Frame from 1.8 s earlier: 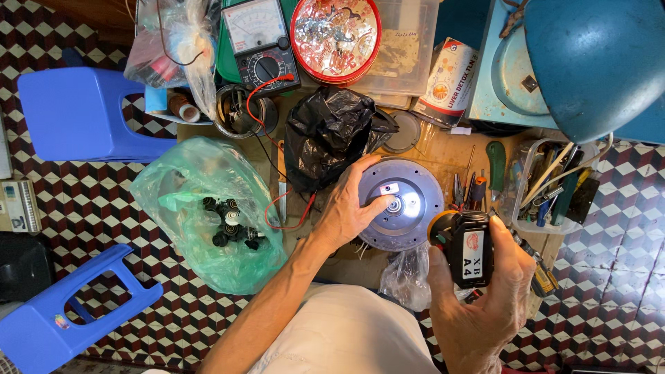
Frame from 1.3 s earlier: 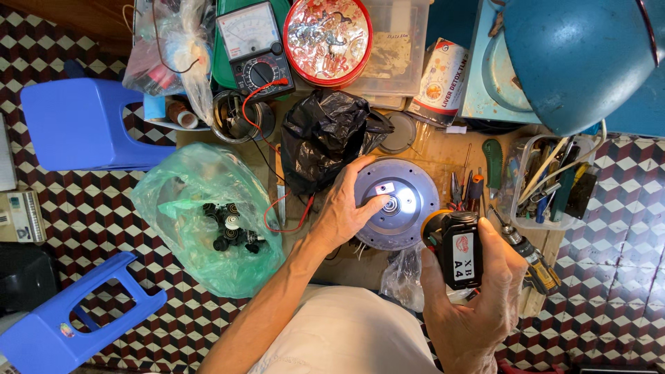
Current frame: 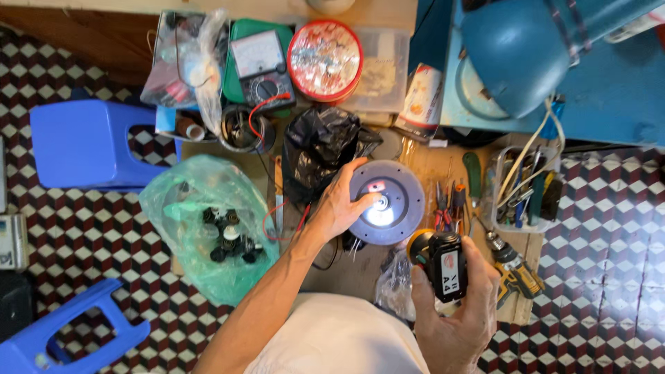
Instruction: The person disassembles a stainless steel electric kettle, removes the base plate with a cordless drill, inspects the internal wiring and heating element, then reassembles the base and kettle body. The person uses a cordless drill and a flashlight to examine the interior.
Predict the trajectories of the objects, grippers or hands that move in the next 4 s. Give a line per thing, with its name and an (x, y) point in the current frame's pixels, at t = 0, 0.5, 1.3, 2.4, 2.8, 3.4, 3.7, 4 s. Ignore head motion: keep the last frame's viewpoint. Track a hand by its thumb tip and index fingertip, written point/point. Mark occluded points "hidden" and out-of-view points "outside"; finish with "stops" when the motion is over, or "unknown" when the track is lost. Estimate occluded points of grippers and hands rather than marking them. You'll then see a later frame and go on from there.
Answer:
black flashlight with white label: (439, 262) (540, 247) (551, 262) (644, 206) (655, 105) (642, 106) stops
left hand: (375, 197)/(361, 159) (378, 191)/(361, 151) (327, 77)/(345, 58) (338, 76)/(335, 67) (335, 57)/(329, 55) (334, 150)/(339, 147) (358, 179)/(361, 175) (372, 191)/(376, 190)
right hand: (418, 270)/(471, 243) (528, 250)/(578, 228) (564, 271)/(562, 256) (626, 211)/(639, 195) (612, 103)/outside (534, 285)/(519, 298) (499, 272)/(498, 273) (487, 267)/(493, 262)

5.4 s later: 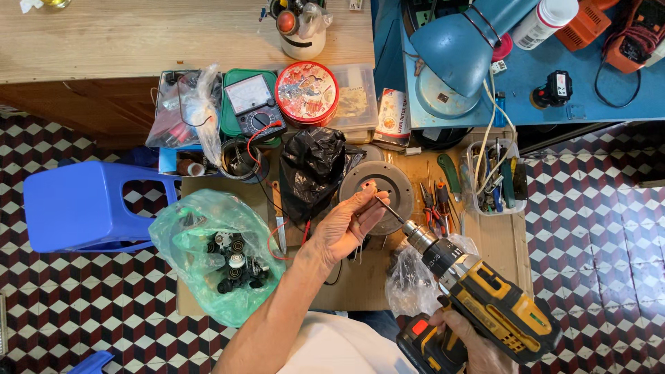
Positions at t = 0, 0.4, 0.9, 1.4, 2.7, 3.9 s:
yellow and black cordless drill: (483, 301) (496, 298) (507, 297) (472, 242) (422, 162) (433, 180)
left hand: (364, 190)/(374, 187) (367, 200)/(373, 203) (386, 199)/(396, 206) (390, 198)/(399, 192) (349, 211)/(356, 203) (339, 206)/(346, 195)
right hand: (451, 316)/(451, 301) (461, 312)/(461, 292) (467, 304)/(477, 280) (449, 275)/(459, 248) (423, 210)/(431, 187) (435, 213)/(440, 188)

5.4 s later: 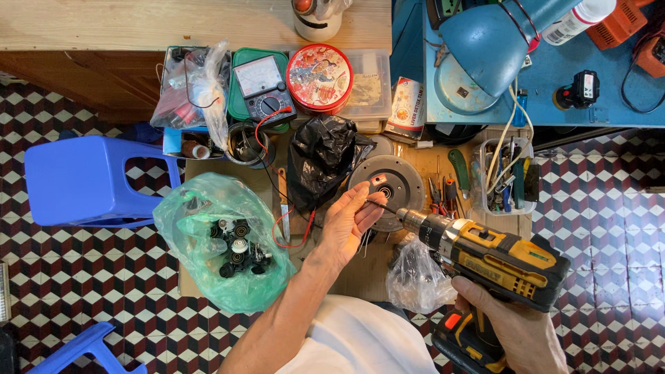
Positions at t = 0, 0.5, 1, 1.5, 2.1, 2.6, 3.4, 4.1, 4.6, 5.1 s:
yellow and black cordless drill: (492, 266) (486, 288) (491, 299) (474, 272) (449, 216) (444, 207) (444, 211) (482, 206) (485, 237) (512, 254)
left hand: (360, 190)/(366, 186) (368, 195)/(376, 192) (381, 208)/(397, 207) (384, 214)/(395, 208) (359, 214)/(362, 209) (360, 198)/(348, 179) (361, 199)/(348, 180) (341, 171)/(331, 158) (324, 80)/(315, 77) (340, 107)/(338, 108)
right hand: (460, 281)/(462, 273) (464, 307)/(467, 280) (459, 308)/(456, 280) (462, 302)/(447, 275) (429, 249)/(438, 221) (423, 239)/(429, 211) (430, 242)/(439, 215) (459, 237)/(457, 204) (466, 245)/(477, 222) (479, 266)/(487, 248)

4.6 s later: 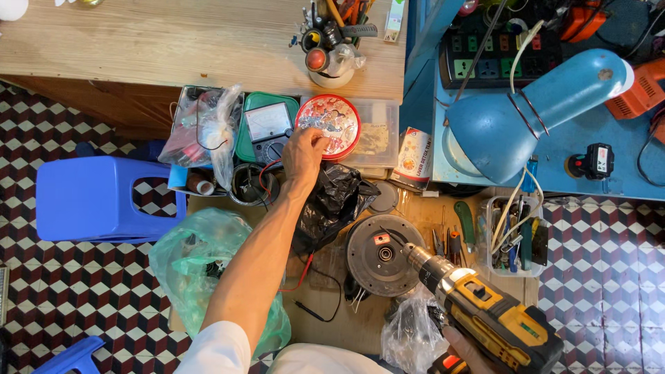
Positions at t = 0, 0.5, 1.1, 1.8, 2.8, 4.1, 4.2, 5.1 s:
yellow and black cordless drill: (488, 317) (517, 337) (517, 351) (489, 368) (455, 289) (435, 248) (435, 249) (435, 260)
left hand: (332, 134)/(324, 130) (346, 165)/(344, 165) (351, 228)/(363, 233) (377, 246)/(387, 244) (384, 239)/(395, 232) (370, 269)/(347, 228) stops
right hand: (467, 324)/(481, 297) (481, 346)/(490, 325) (473, 357)/(478, 329) (463, 371)/(470, 345) (424, 317)/(438, 292) (415, 284)/(430, 257) (414, 286)/(430, 258) (428, 293)/(426, 236)

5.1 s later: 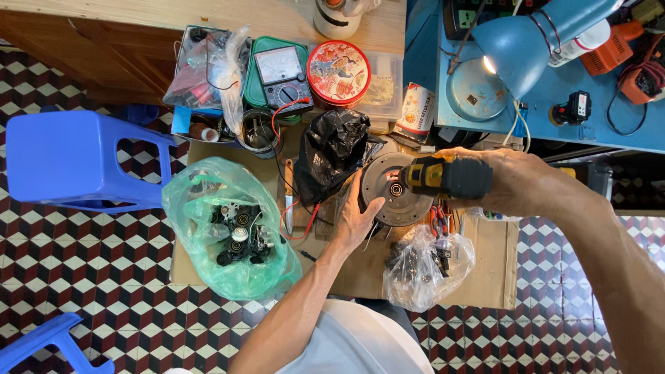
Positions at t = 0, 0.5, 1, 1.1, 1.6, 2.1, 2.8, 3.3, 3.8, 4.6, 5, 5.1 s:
yellow and black cordless drill: (449, 178) (605, 285) (530, 284) (522, 275) (491, 258) (506, 258) stops
stainless steel electric kettle: (396, 190) (392, 190) (376, 190) (377, 189) (375, 185) (384, 185) (381, 182) (375, 196) (380, 208) (379, 210) (371, 211) (371, 210)
left hand: (387, 195)/(361, 161) (381, 199)/(361, 175) (370, 199)/(352, 189) (372, 198)/(356, 189) (369, 190)/(351, 183) (376, 234)/(358, 213) (384, 197)/(373, 193) (397, 206)/(387, 196) (411, 216)/(417, 202) (389, 217)/(390, 199) (382, 221)/(386, 213) (382, 222)/(386, 215)
right hand: (444, 204)/(440, 158) (574, 283)/(579, 266) (519, 272)/(510, 265) (512, 264)/(506, 257) (478, 275)/(486, 278) (432, 231)/(438, 209) (417, 214)/(415, 208) (414, 224)/(418, 200) (422, 224)/(424, 201) (410, 218)/(413, 208) (407, 220)/(407, 212) (405, 218)/(407, 211)

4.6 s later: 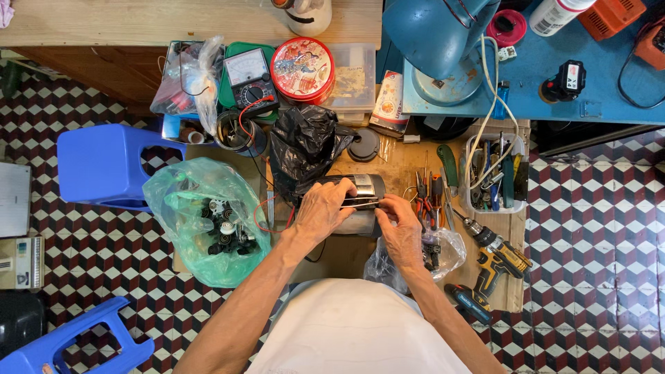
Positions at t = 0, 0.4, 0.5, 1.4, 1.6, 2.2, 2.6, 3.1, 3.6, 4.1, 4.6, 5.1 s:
stainless steel electric kettle: (346, 205) (337, 205) (337, 205) (336, 207) (336, 207) (338, 199) (357, 191) (348, 176) (352, 187) stops
left hand: (353, 212)/(349, 192) (344, 215)/(345, 207) (344, 216)/(345, 209) (346, 218)/(352, 195) (345, 217)/(351, 192) (372, 206)/(387, 174) (322, 180)/(302, 162) (347, 190)/(344, 181) (353, 212)/(348, 203) (358, 208)/(358, 195) (363, 203)/(368, 192) (367, 204)/(367, 197)
right hand: (377, 212)/(381, 201) (374, 214)/(375, 206) (372, 212)/(374, 205) (368, 230)/(368, 206) (365, 225)/(366, 205) (371, 221)/(378, 192) (394, 212)/(400, 195) (369, 206)/(373, 189) (395, 223)/(405, 209) (390, 219)/(400, 202) (387, 222)/(390, 201) (385, 217)/(384, 202)

